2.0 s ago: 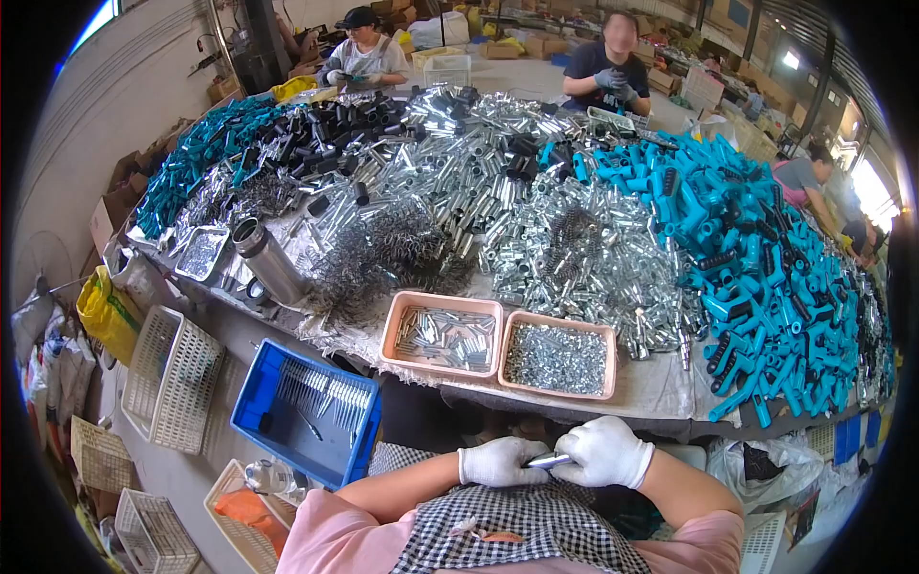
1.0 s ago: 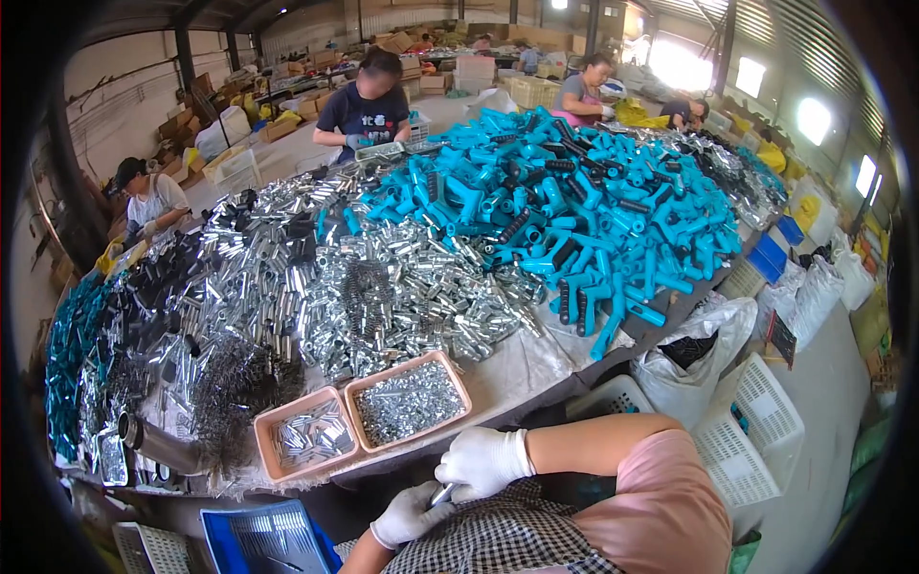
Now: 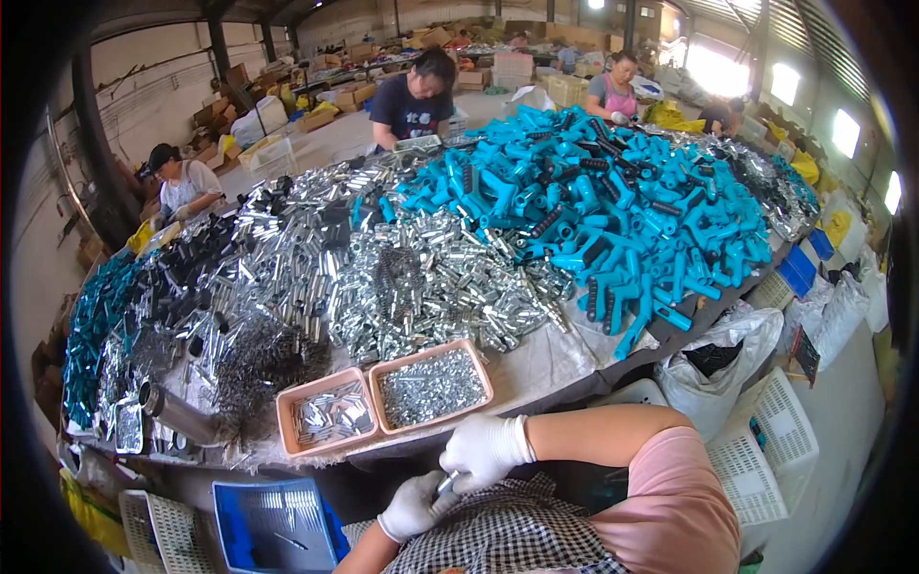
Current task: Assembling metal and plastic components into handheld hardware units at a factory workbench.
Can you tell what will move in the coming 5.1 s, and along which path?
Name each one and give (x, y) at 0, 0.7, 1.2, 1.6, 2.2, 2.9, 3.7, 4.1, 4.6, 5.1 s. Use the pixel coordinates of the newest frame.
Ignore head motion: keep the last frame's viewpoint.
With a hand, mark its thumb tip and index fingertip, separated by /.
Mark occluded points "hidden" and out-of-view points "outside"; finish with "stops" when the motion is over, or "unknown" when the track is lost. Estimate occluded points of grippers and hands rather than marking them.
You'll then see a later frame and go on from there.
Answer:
teal pistol-grip tool with metal barrel: (448, 485) (431, 474) (393, 521) (399, 520) (401, 513) (398, 482) (394, 475) (394, 471) (415, 466) (355, 476)
left hand: (457, 495)/(447, 491) (450, 489)/(448, 472) (431, 517)/(425, 509) (437, 493)/(432, 484) (444, 485)/(434, 476) (426, 487)/(409, 495) (420, 484)/(407, 492) (420, 480)/(406, 489) (434, 477)/(425, 481) (383, 481)/(379, 488)
right hand: (460, 488)/(468, 467) (425, 476)/(426, 465) (411, 509)/(385, 513) (389, 474)/(391, 493) (384, 454)/(389, 473) (493, 293)/(442, 272) (478, 289)/(438, 263) (472, 286)/(435, 261) (480, 297)/(437, 263) (423, 335)/(380, 306)

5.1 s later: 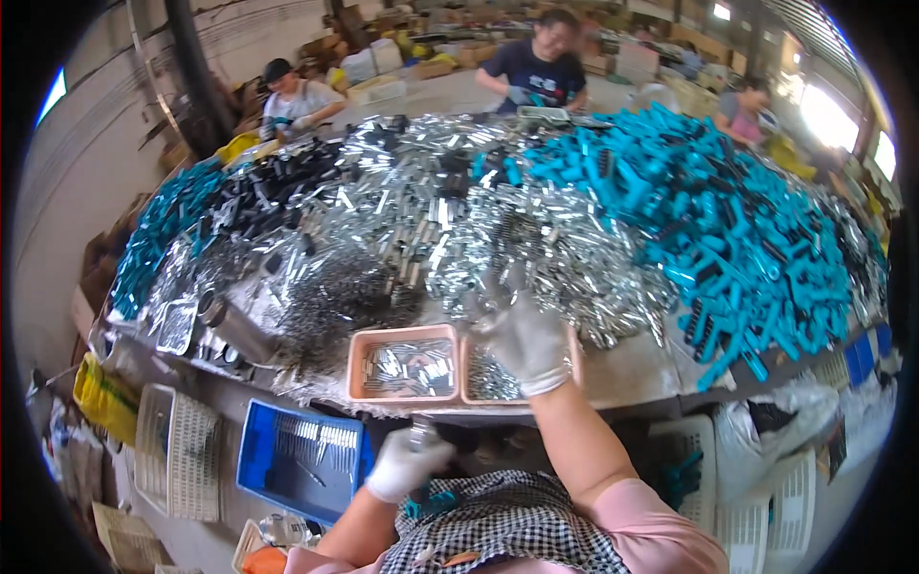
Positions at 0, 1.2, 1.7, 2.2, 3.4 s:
teal pistol-grip tool with metal barrel: (421, 439) (561, 474) hidden hidden (638, 521)
left hand: (449, 451)/(441, 457) (547, 437)/(558, 441) (522, 445)/(522, 451) (524, 466)/(520, 463) (561, 378)/(573, 353)
right hand: (553, 317)/(514, 272) (557, 448)/(554, 452) (491, 415)/(483, 423) (410, 458)/(411, 462) (639, 557)/(641, 551)

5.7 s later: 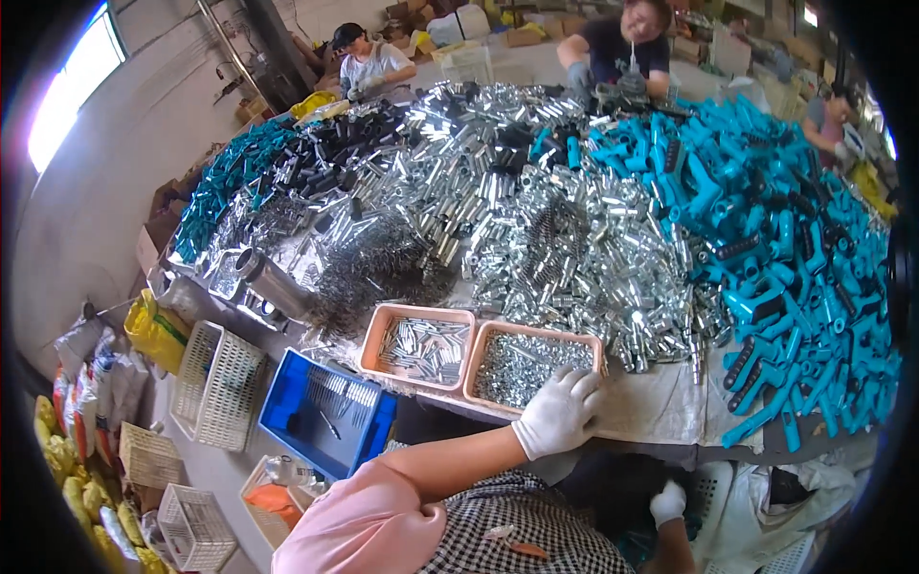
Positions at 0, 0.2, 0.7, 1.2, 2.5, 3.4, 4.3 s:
left hand: (596, 423)/(600, 392) (593, 417)/(602, 384) (509, 216)/(492, 197) (475, 156)/(445, 139) (356, 250)/(341, 226) (367, 232)/(368, 223) (511, 199)/(484, 190)
right hand: (657, 490)/(662, 485) (679, 474)/(677, 473) (586, 399)/(588, 388) (601, 396)/(608, 366) (594, 386)/(603, 367) (587, 392)/(586, 376) (592, 390)/(591, 370)

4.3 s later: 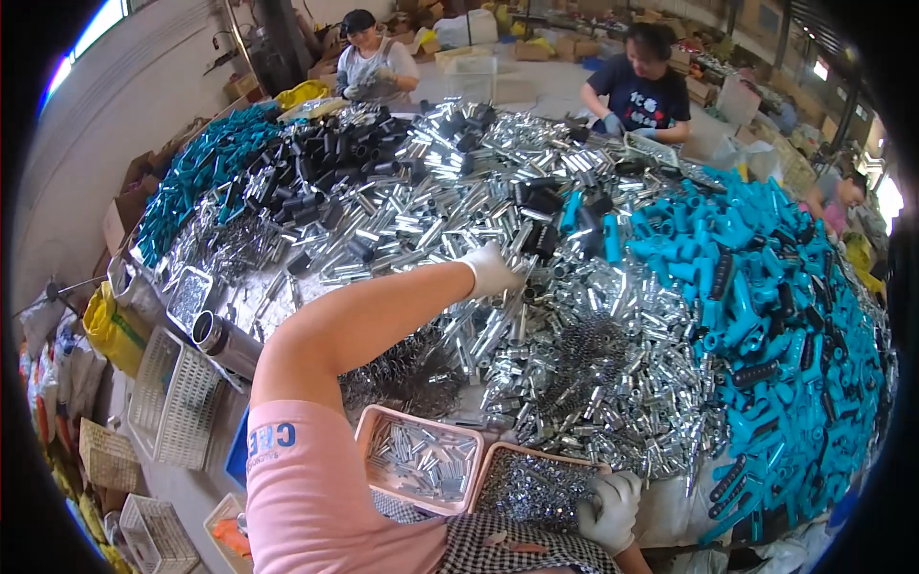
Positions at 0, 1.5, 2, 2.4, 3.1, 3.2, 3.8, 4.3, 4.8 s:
slotted metal inner mechanism: hidden (566, 545) (561, 548) (506, 559) (519, 573) (530, 567) (544, 559) outside outside
shiny metal sleeve tube: hidden hidden (483, 350) (489, 551) (506, 566) (510, 545) (526, 539) (516, 560) (501, 556)
left hand: (527, 284)/(491, 259) (526, 326)/(518, 317) (494, 371)/(491, 334) (489, 560)/(492, 539) (502, 562)/(476, 554) (489, 540)/(474, 526) (445, 328)/(440, 325) (473, 542)/(488, 520) outside
right hand: (587, 502)/(591, 487) (555, 561)/(554, 554) (555, 555)/(558, 540) (495, 567)/(507, 541) outside/(513, 556) outside/(525, 555) (533, 571)/(538, 548) outside/(551, 568) outside/(533, 562)

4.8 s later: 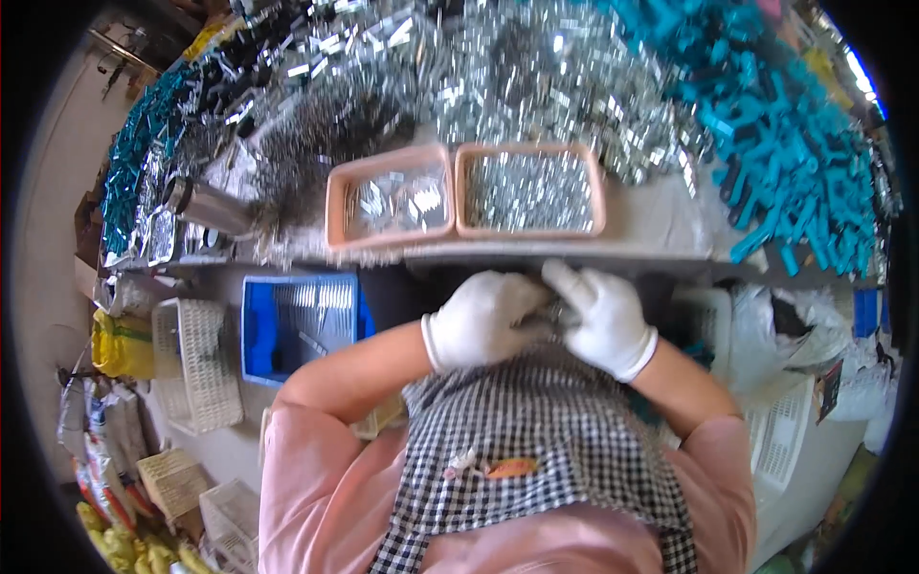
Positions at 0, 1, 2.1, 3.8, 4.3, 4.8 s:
slotted metal inner mechanism: (560, 314) (513, 306) (505, 303) (558, 324) (554, 315) (625, 295)
shiny metal sleeve tube: (513, 286) (491, 307) (474, 294) (523, 314) (523, 300) (604, 275)
thin metal plunger rod: hidden hidden (317, 311) (497, 303) (505, 292) hidden
left hand: (541, 337)/(542, 313) (330, 319)/(323, 320) (315, 297)/(317, 297) (481, 288)/(497, 295) (494, 280)/(507, 283) (607, 246)/(606, 221)
right hand: (560, 316)/(547, 267) (514, 325)/(508, 306) (499, 323)/(502, 295) (554, 345)/(558, 315) (550, 335)/(558, 288) (612, 309)/(627, 283)

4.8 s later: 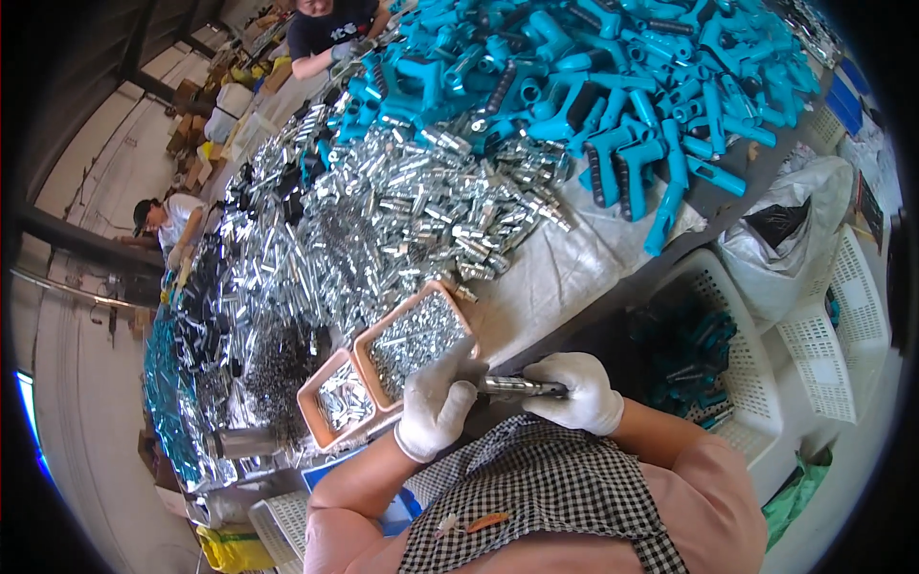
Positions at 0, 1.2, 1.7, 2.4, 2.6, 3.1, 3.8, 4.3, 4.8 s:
slotted metal inner mechanism: (531, 387) (540, 395) (486, 444) (430, 433) (417, 430) (427, 430) (437, 440) hidden hidden
teal plastic handle housing: hidden (454, 398) (446, 458) (432, 448) (420, 430) (432, 429) (443, 438) (456, 445) (458, 461)
left hand: (467, 376)/(469, 341) (424, 410)/(425, 380) (437, 477)/(421, 453) (426, 468)/(419, 446) (395, 430)/(385, 410) (359, 392)/(353, 375) (365, 376)/(357, 371) (432, 454)/(421, 449) (452, 476)/(438, 452)
right hand: (527, 406)/(524, 379) (545, 409)/(543, 383) (477, 477)/(465, 435) (436, 470)/(424, 441) (435, 454)/(435, 429) (446, 448)/(447, 425) (459, 456)/(459, 430) (461, 460)/(460, 437) (471, 476)/(469, 450)

